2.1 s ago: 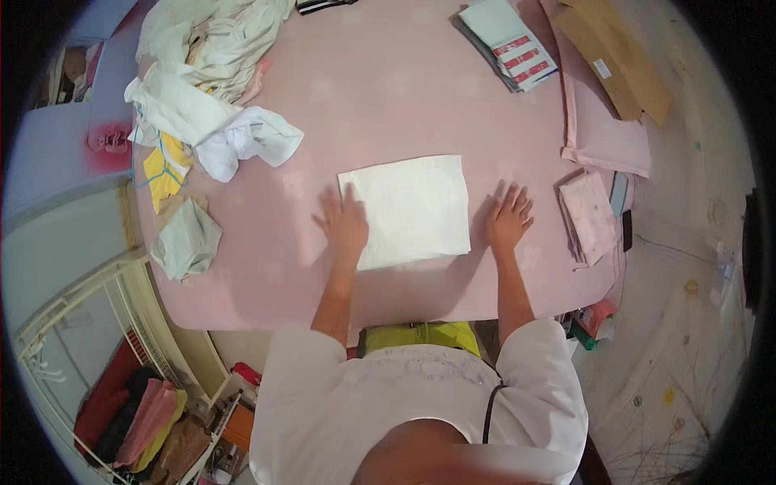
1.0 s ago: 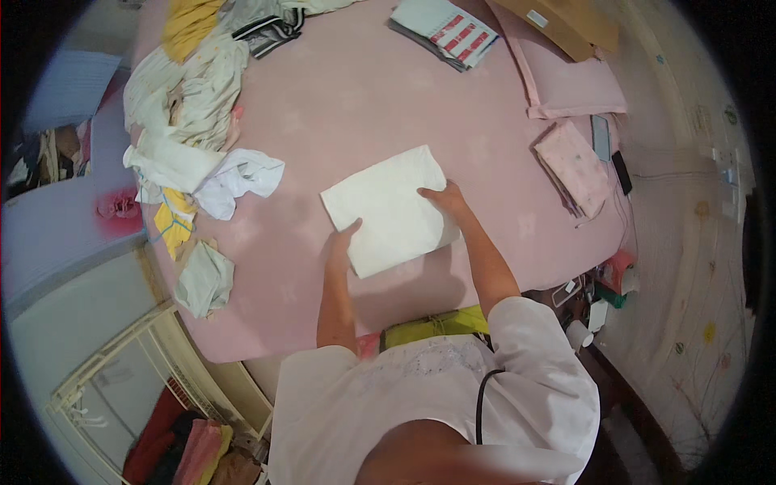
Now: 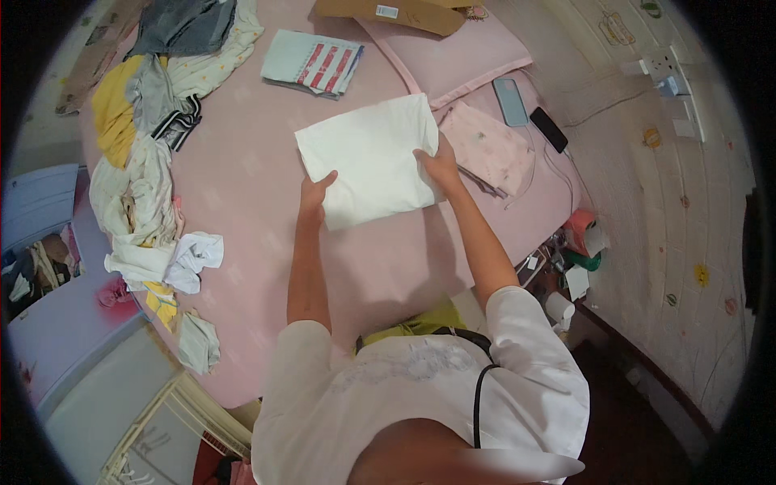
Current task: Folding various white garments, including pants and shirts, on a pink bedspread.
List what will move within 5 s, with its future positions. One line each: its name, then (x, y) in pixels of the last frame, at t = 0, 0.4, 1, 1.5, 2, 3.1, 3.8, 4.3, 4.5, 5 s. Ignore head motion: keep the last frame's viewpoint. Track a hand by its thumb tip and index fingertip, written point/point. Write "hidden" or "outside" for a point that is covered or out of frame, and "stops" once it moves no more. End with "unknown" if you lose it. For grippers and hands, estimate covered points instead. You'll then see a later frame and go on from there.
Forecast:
folded white garment: (370, 161) (374, 142) (389, 149) (391, 159) (389, 148) (403, 90) stops
folded clothes stack with red-striped top: (312, 63) (312, 63) (312, 65) (293, 45) stops
white pants: (139, 252) (139, 252) (139, 252) (139, 252) (139, 252) (139, 252) (203, 289) (249, 266) (279, 263) (256, 332)
left hand: (336, 173)/(330, 166) (334, 134)/(329, 125) (318, 86)/(318, 91) (291, 61)/(285, 61) (344, 124)/(348, 118) (305, 299)/(272, 318) (300, 291)/(282, 306) (313, 292)/(322, 282) (343, 316)/(337, 302) (216, 321)/(202, 313)
right hand: (414, 154)/(425, 132) (410, 156)/(426, 136) (417, 167)/(435, 154) (420, 172)/(433, 163) (419, 163)/(435, 154) (297, 208)/(278, 184) (249, 280)/(246, 281) (345, 299)/(336, 299) (306, 214)/(314, 202) (305, 288)/(298, 286)

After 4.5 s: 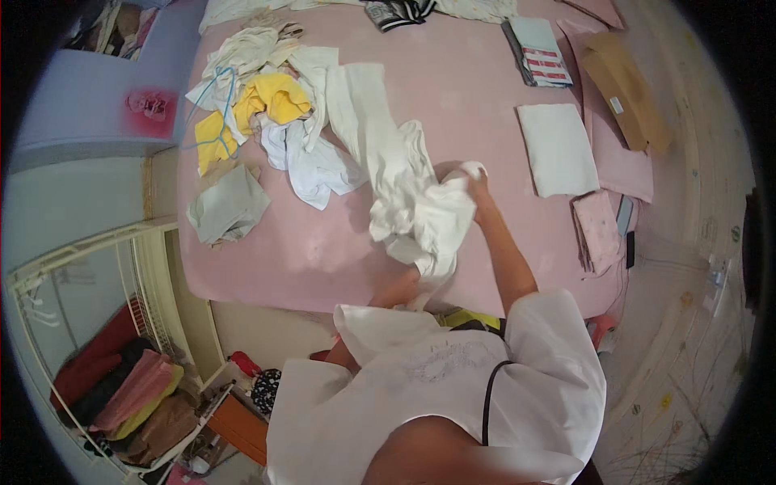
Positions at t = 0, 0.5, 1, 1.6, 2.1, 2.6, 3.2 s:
white pants: (415, 194) (490, 249) (656, 258) (629, 318) (524, 432) (639, 317) (630, 375)
left hand: (421, 279)/(418, 263) (317, 198)/(303, 178) (552, 141)/(578, 76) unknown
right hand: (464, 174)/(463, 170) (540, 239)/(537, 234) unknown

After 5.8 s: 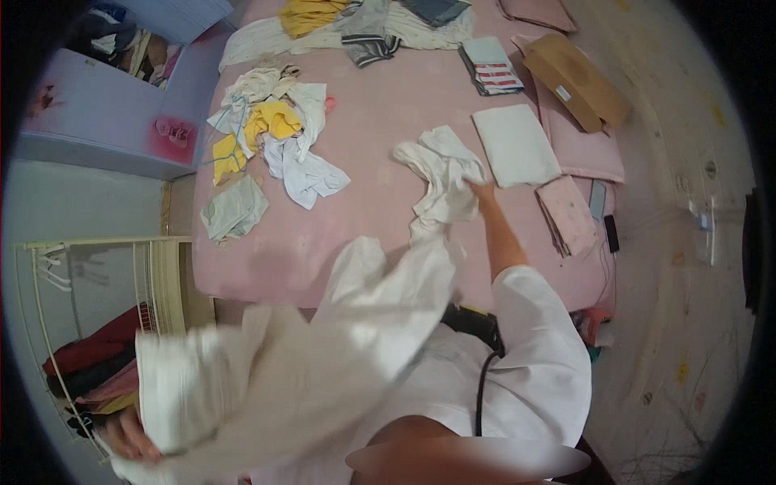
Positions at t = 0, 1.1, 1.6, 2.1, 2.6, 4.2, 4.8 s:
white pants: (309, 364) (237, 275) (308, 209) (266, 180) (229, 225) hidden (371, 149)
crumpled white shirt: (441, 173) hidden hidden hidden hidden hidden (282, 132)
left hand: (85, 320)/(78, 302) (42, 266)/(45, 249) (42, 227)/(29, 200) unknown
right hand: (463, 178)/(482, 171) (266, 159)/(222, 120) unknown

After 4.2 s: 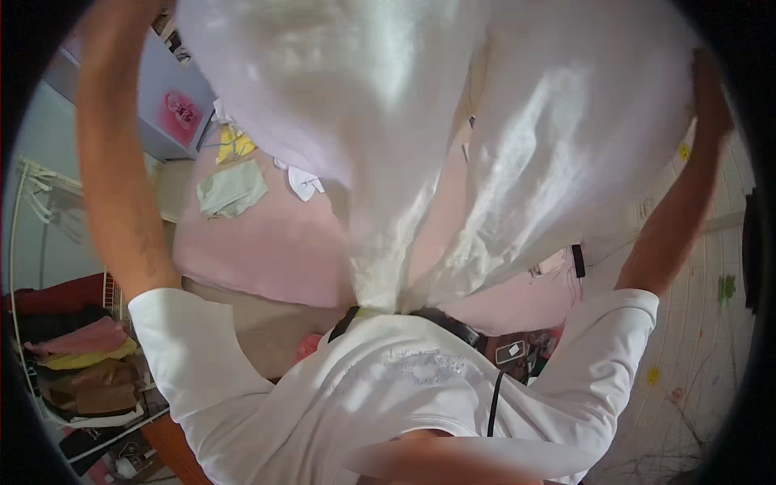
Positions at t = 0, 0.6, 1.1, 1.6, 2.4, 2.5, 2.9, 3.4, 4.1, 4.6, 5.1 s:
white pants: hidden (408, 154) (411, 168) (407, 166) (408, 167) (411, 166) (413, 172) (412, 168) (408, 202) stops

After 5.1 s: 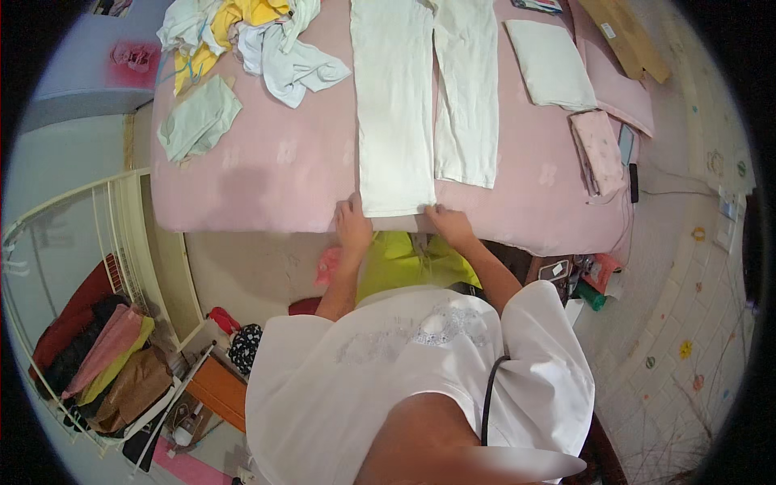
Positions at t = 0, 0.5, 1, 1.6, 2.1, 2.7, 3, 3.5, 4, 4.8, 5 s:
white pants: (422, 85) (429, 63) (429, 63) (429, 63) (429, 63) (422, 70) (435, 72) (428, 70) (427, 53) (434, 66) (439, 66)
left hand: (361, 216)/(355, 195) (391, 170)/(389, 147) (382, 181)/(389, 181) (402, 24)/(401, 8) (422, 88)/(408, 67) (441, 177)/(446, 165) (444, 205)/(452, 193) (446, 214)/(447, 209) (446, 47)/(450, 32) outside outside
right hand: (437, 221)/(433, 213) (405, 144)/(397, 121) (387, 23)/(386, 7) (382, 132)/(377, 124) (450, 185)/(443, 184) (488, 190)/(490, 179) (506, 206)/(511, 196) (498, 230)/(496, 221) (448, 113)/(450, 93) (503, 16)/(507, 16) (511, 14)/(517, 13)

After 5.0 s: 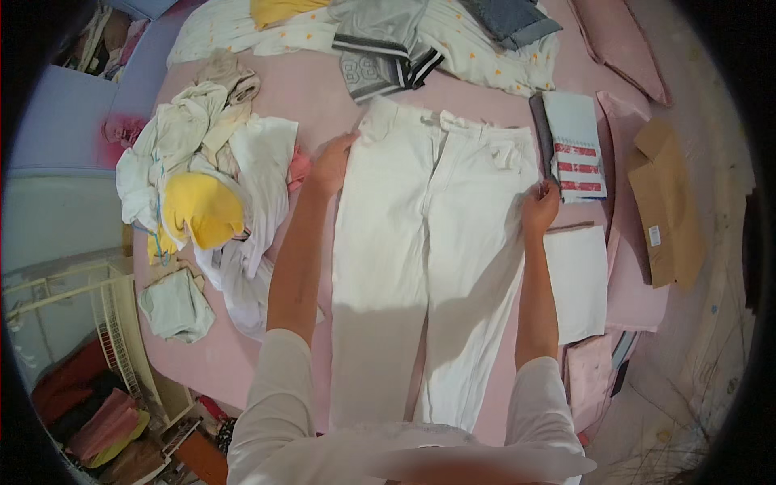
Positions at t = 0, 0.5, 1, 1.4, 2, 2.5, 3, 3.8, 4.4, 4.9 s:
white pants: (430, 249) (421, 247) (423, 252) (423, 252) (423, 252) (419, 262) (410, 275) (421, 273) (419, 251) (423, 270)
left hand: (362, 141)/(362, 142) (361, 124)/(357, 118) (412, 197)/(413, 172) (408, 283)/(410, 259) (385, 436)/(391, 422) (434, 402)/(425, 391) (414, 412)/(408, 404) (382, 312)/(377, 289) (379, 297)/(369, 272) (374, 289)/(365, 263)
right hand: (531, 185)/(539, 182) (518, 151)/(528, 152) (458, 209)/(473, 182) (455, 261)/(468, 235) (407, 417)/(414, 395) (471, 404)/(479, 400) (471, 410)/(481, 405) (439, 334)/(436, 312) (376, 107)/(385, 99) (373, 223)/(374, 189)

